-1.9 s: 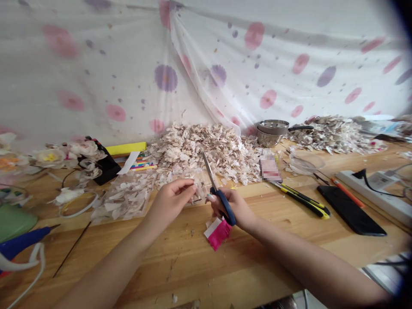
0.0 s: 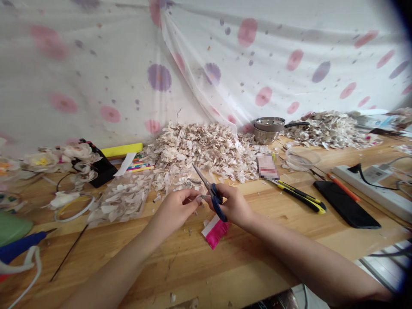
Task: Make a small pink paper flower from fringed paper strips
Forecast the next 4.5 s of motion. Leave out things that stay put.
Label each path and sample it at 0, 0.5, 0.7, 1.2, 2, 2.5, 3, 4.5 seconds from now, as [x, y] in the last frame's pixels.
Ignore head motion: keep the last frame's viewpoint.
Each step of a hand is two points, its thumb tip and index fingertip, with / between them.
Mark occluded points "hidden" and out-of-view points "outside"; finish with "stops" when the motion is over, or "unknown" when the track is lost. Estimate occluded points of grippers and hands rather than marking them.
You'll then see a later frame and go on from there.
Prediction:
blue-handled scissors: [212, 193] [212, 192] [211, 191] [216, 182] [209, 202] [209, 201] [209, 200] [218, 196]
small translucent white petal: [203, 198] [204, 198] [204, 197] [204, 190] [183, 178] [187, 182] [187, 181] [186, 187]
left hand: [203, 197]/[205, 199] [203, 199]/[206, 200] [203, 199]/[205, 201] [205, 194]/[206, 201] [182, 179]/[183, 182] [188, 185]/[187, 187] [188, 183]/[188, 186] [188, 185]/[188, 193]
right hand: [206, 200]/[213, 202] [206, 203]/[210, 204] [206, 203]/[208, 202] [206, 191]/[213, 195] [202, 215]/[204, 209] [200, 213]/[207, 211] [202, 213]/[209, 213] [216, 213]/[226, 210]

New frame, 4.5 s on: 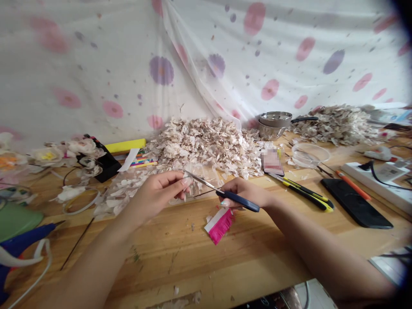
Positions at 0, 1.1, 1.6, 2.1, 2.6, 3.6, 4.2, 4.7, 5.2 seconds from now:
blue-handled scissors: [221, 192] [229, 197] [231, 197] [216, 185] [217, 185] [221, 178] stops
small translucent white petal: [189, 183] [193, 195] [193, 197] [205, 204] [208, 207] [196, 184] [166, 175] hidden hidden
left hand: [191, 181]/[191, 188] [195, 196]/[189, 207] [197, 200]/[190, 207] [208, 208]/[202, 215] [211, 212]/[203, 219] [200, 188]/[198, 190] [166, 178]/[168, 177] [135, 178]/[140, 174] [203, 224]/[216, 214]
right hand: [220, 209]/[229, 207] [232, 211]/[244, 211] [234, 211]/[244, 210] [209, 195]/[222, 202] [207, 202]/[213, 201] [211, 188]/[216, 190] stops

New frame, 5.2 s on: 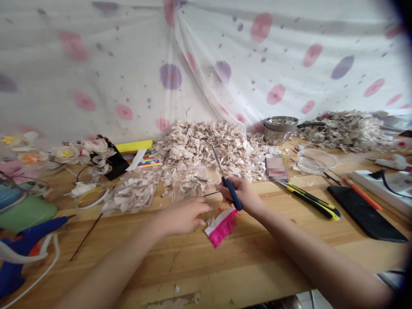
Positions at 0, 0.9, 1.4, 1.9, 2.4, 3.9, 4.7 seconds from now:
blue-handled scissors: [225, 179] [223, 181] [223, 182] [220, 186] [216, 191] [218, 187] [215, 202]
small translucent white petal: hidden [212, 226] [213, 202] [210, 197] [207, 195] [207, 193] [208, 201]
left hand: [205, 225]/[218, 216] [216, 232]/[220, 223] [216, 202]/[210, 201] [211, 196]/[206, 196] [207, 192]/[203, 195] [207, 195]/[208, 195] [209, 199]/[209, 206]
right hand: [214, 188]/[221, 192] [214, 191]/[220, 194] [214, 194]/[218, 195] [209, 201]/[214, 196] [206, 202]/[211, 202] [211, 197]/[214, 197] [220, 209]/[221, 208]

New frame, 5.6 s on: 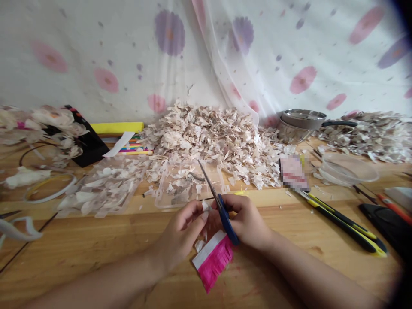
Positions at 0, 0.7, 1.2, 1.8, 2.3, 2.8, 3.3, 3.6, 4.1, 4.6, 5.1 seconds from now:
blue-handled scissors: [219, 203] [218, 202] [220, 200] [227, 195] [228, 196] [216, 214] [221, 197] [218, 201] [219, 198] [219, 199] [217, 202]
left hand: [212, 212]/[208, 222] [209, 213]/[206, 226] [208, 213]/[205, 224] [199, 207]/[202, 216] [207, 214]/[213, 220] [203, 214]/[208, 217] [199, 208]/[201, 210] [199, 209]/[203, 208] [207, 216]/[213, 218] [210, 216]/[214, 224] [207, 214]/[211, 219]
right hand: [213, 216]/[216, 219] [208, 224]/[213, 221] [211, 222]/[215, 217] [211, 211]/[216, 208] [212, 214]/[214, 207] [219, 223]/[219, 224] [211, 212]/[218, 212] [211, 216]/[218, 217] [211, 214]/[218, 215] [213, 215]/[214, 212] [212, 217]/[215, 216]

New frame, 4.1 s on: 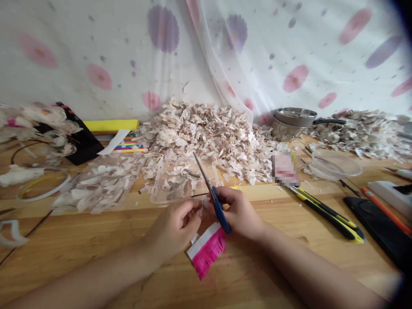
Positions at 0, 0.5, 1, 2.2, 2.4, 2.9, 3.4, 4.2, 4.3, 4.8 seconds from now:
blue-handled scissors: [212, 193] [212, 194] [211, 197] [208, 223] [197, 236] [200, 228] [200, 226] [202, 218] stops
small translucent white petal: [204, 204] [203, 204] [201, 207] [169, 176] [166, 178] [174, 173] [177, 174] [178, 174] [177, 174] [174, 172]
left hand: [201, 210]/[206, 212] [203, 210]/[207, 217] [201, 208]/[205, 213] [162, 184]/[170, 190] [157, 186]/[170, 184] [166, 179]/[175, 181] [169, 183]/[176, 190] [173, 183]/[176, 192] [171, 182]/[176, 192] [170, 179]/[174, 188]
right hand: [204, 208]/[211, 209] [207, 209]/[208, 206] [205, 210]/[208, 209] [198, 245]/[194, 224] [179, 263]/[184, 238] [176, 245]/[187, 229] [177, 241]/[188, 230] [183, 230]/[194, 229] [183, 229]/[195, 228] [183, 229]/[200, 230]

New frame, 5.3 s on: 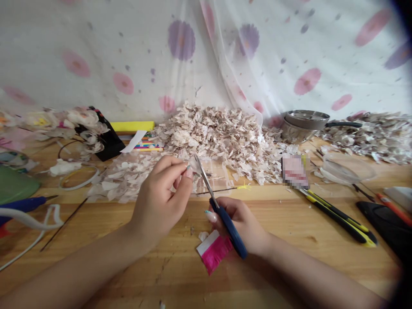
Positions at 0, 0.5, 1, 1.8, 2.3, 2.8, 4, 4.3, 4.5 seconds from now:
blue-handled scissors: [217, 206] [219, 205] [222, 203] [232, 195] [224, 204] [224, 203] [236, 183] [229, 194] [232, 189]
small translucent white petal: [193, 165] [193, 166] [192, 166] [197, 172] [201, 179] [201, 179] [211, 191] [218, 206] [218, 202]
left hand: [190, 171]/[192, 181] [189, 170]/[191, 181] [187, 169]/[191, 177] [191, 174]/[196, 181] [196, 180]/[200, 187] [197, 180]/[201, 187] [208, 188]/[206, 200] [215, 203]/[216, 215] [215, 201]/[216, 211]
right hand: [200, 218]/[216, 221] [203, 218]/[223, 223] [208, 220]/[231, 221] [221, 205]/[221, 202] [213, 219]/[218, 214] [213, 219]/[219, 215] [223, 194]/[241, 203] [218, 209]/[228, 210] [221, 206]/[225, 203]

